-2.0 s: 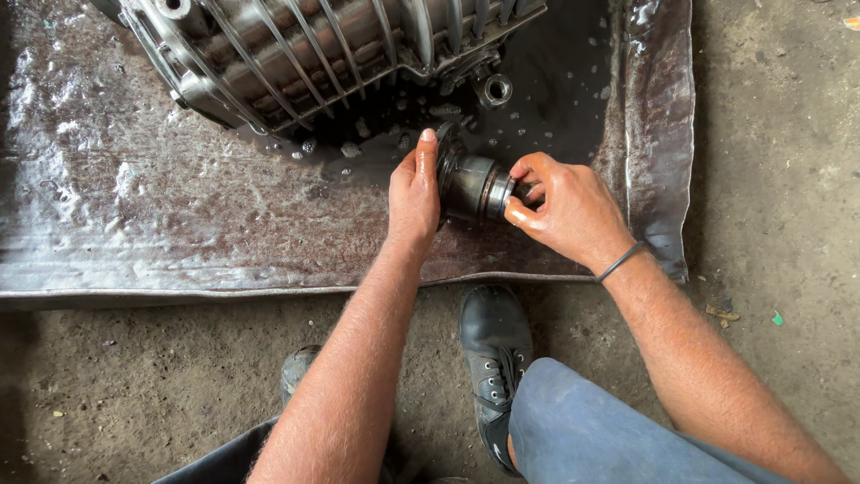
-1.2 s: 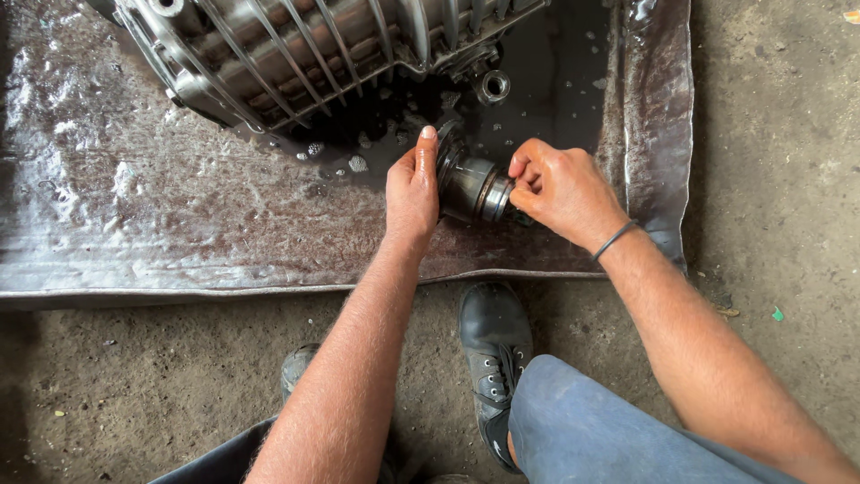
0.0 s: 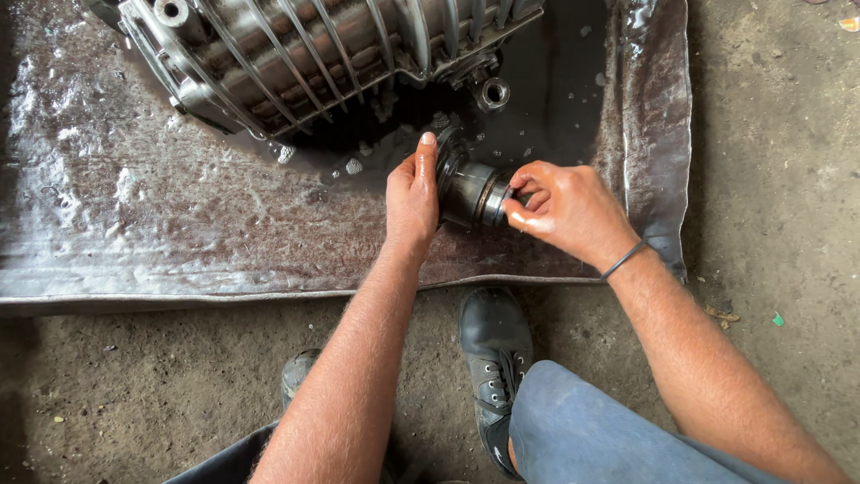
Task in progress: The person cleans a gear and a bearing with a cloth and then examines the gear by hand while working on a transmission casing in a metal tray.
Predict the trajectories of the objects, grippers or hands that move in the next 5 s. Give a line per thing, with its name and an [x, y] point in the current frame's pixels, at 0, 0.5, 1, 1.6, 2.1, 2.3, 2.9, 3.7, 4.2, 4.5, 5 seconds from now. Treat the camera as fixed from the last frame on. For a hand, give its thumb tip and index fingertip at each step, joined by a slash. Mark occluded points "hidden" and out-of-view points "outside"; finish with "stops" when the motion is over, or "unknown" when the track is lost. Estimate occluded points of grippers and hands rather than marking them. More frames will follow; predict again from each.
flanged steel bearing sleeve: [469, 191] [471, 191] [468, 189] [464, 185] [462, 186] [454, 192] [460, 195] [459, 185] [440, 164] [457, 144] [452, 170]
wet yellow-green cloth: [521, 198] [532, 203] [538, 139] [522, 182] [513, 157] [464, 147] [480, 154] [459, 199] [447, 224] [427, 183] [446, 224]
left hand: [427, 137]/[439, 157] [426, 138]/[435, 152] [421, 140]/[428, 152] [417, 138]/[419, 149] [418, 137]/[425, 147] [415, 137]/[439, 147] [423, 140]/[440, 153] [402, 142]/[426, 157] [375, 141]/[401, 157] [389, 141]/[412, 149] [392, 139]/[412, 150]
right hand: [511, 204]/[518, 187] [528, 184]/[532, 170] [536, 156]/[542, 128] [530, 180]/[518, 150] [494, 149]/[490, 133] [450, 151]/[450, 126] [462, 177]/[464, 159] [485, 145]/[466, 160] [458, 194]/[443, 215] [422, 160]/[435, 178] [464, 237]/[450, 214]

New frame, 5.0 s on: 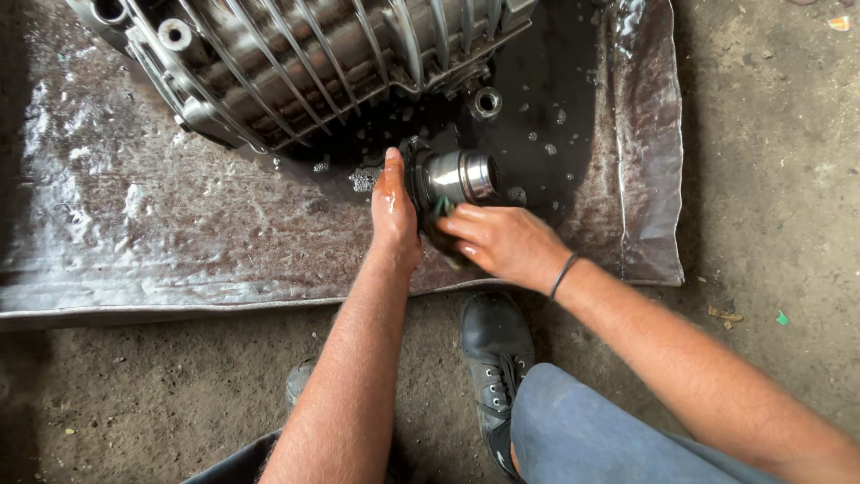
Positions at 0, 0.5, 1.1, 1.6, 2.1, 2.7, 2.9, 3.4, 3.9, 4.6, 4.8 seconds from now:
flanged steel bearing sleeve: [450, 179] [463, 186] [476, 184] [460, 182] [431, 195] [430, 186] [461, 195] [464, 199] [450, 199] [452, 194] [438, 183]
wet yellow-green cloth: [445, 233] [525, 141] [510, 139] [507, 147] [430, 185] [439, 165] [458, 142] [485, 156] [471, 175] [489, 173] [466, 191]
left hand: [389, 151]/[411, 160] [411, 143]/[422, 145] [433, 124]/[434, 140] [409, 131]/[419, 140] [411, 132]/[429, 139] [409, 136]/[431, 144] [416, 140]/[429, 144] [428, 143]/[442, 148] [427, 140]/[436, 147] [412, 138]/[429, 147] [409, 138]/[430, 153]
right hand: [462, 245]/[448, 223] [526, 173]/[522, 134] [527, 193]/[511, 154] [492, 146]/[484, 119] [439, 205]/[435, 188] [435, 217]/[432, 200] [450, 157]/[448, 148] [468, 168]/[466, 150] [468, 199]/[465, 179] [477, 195]/[477, 178] [473, 221]/[465, 205]

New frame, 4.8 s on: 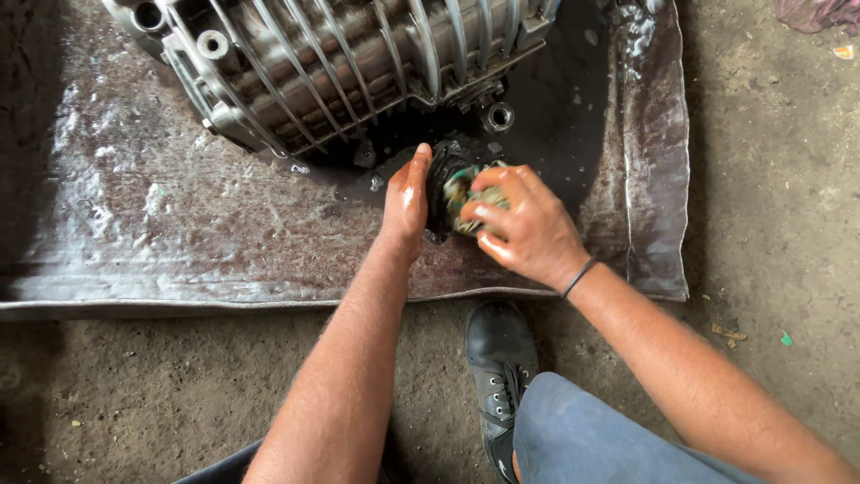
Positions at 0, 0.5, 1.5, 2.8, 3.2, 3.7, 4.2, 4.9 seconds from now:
flanged steel bearing sleeve: [447, 192] [456, 194] [461, 200] [457, 194] [459, 191] [470, 211] [469, 212] [465, 217]
wet yellow-green cloth: [476, 200] [493, 206] [514, 206] [494, 241] [533, 157] [500, 175] [508, 180] [470, 176]
left hand: [422, 148]/[441, 163] [422, 149]/[436, 161] [420, 150]/[428, 162] [404, 147]/[426, 162] [408, 146]/[421, 162] [440, 154]/[451, 168] [440, 159]/[449, 177] [426, 160]/[439, 164]
right hand: [481, 229]/[474, 214] [497, 237]/[491, 212] [487, 193]/[491, 180] [507, 183]/[473, 208] [548, 121]/[526, 130] [516, 193]/[505, 156] [509, 181]/[498, 168] [465, 182]/[456, 169]

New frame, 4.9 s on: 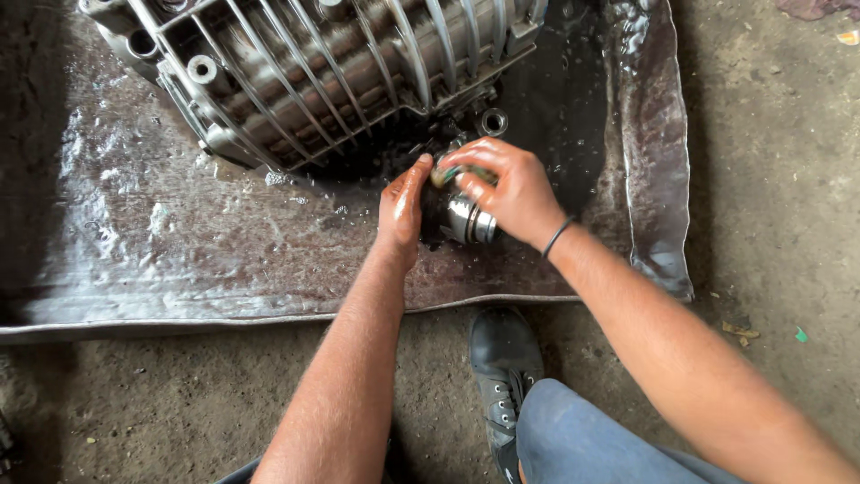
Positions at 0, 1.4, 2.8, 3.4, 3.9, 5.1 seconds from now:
flanged steel bearing sleeve: [462, 215] [450, 183] hidden hidden hidden hidden
wet yellow-green cloth: [464, 175] [441, 235] [517, 182] [456, 166] hidden hidden
left hand: [419, 160]/[434, 163] [394, 154]/[419, 165] [468, 143]/[438, 138] [430, 146]/[431, 158] [436, 159]/[434, 161] [425, 173]/[432, 174]
right hand: [458, 181]/[448, 168] [460, 250]/[446, 241] [520, 203]/[521, 178] [463, 182]/[462, 166] [492, 218]/[474, 202] [449, 231]/[440, 221]

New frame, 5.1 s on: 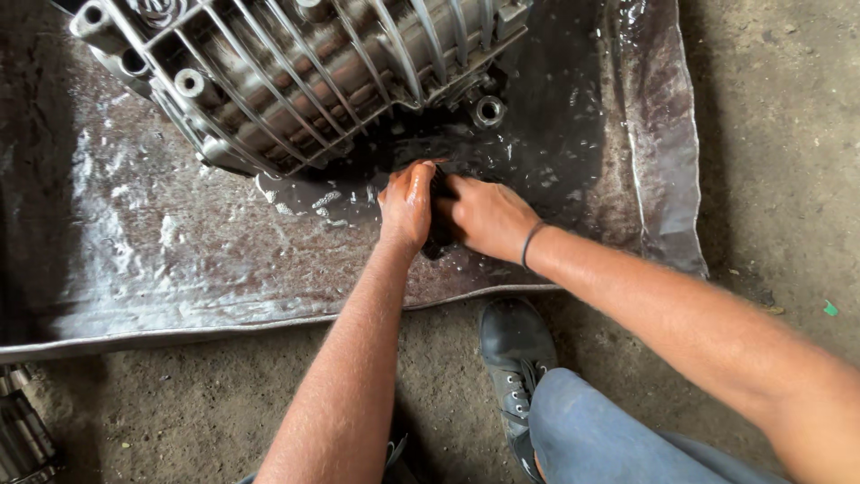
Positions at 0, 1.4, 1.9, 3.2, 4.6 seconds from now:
left hand: [426, 164]/[435, 162] [428, 162]/[440, 158] [427, 158]/[435, 158] [426, 147]/[427, 151] [418, 152]/[424, 161]
right hand: [456, 222]/[445, 213] [470, 218]/[460, 216] [444, 208]/[434, 201] [462, 177]/[460, 163] [456, 181]/[464, 161]

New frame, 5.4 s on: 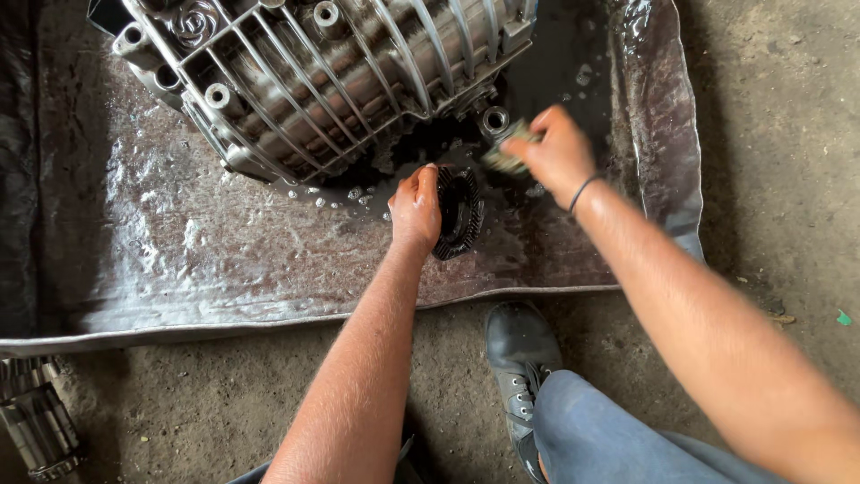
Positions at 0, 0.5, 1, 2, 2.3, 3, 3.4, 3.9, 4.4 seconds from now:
wet yellow-green cloth: [509, 149] [535, 153] [470, 218] [473, 223] [477, 189] [493, 196] [536, 155] [487, 194] [486, 237]
right hand: [501, 149]/[525, 135] [547, 186]/[525, 170] [463, 223]/[463, 198] [473, 230]/[455, 212] [484, 223]/[464, 220] [508, 187]/[499, 174] [528, 185]/[535, 152] [487, 190]/[481, 176] [482, 245]/[469, 231]

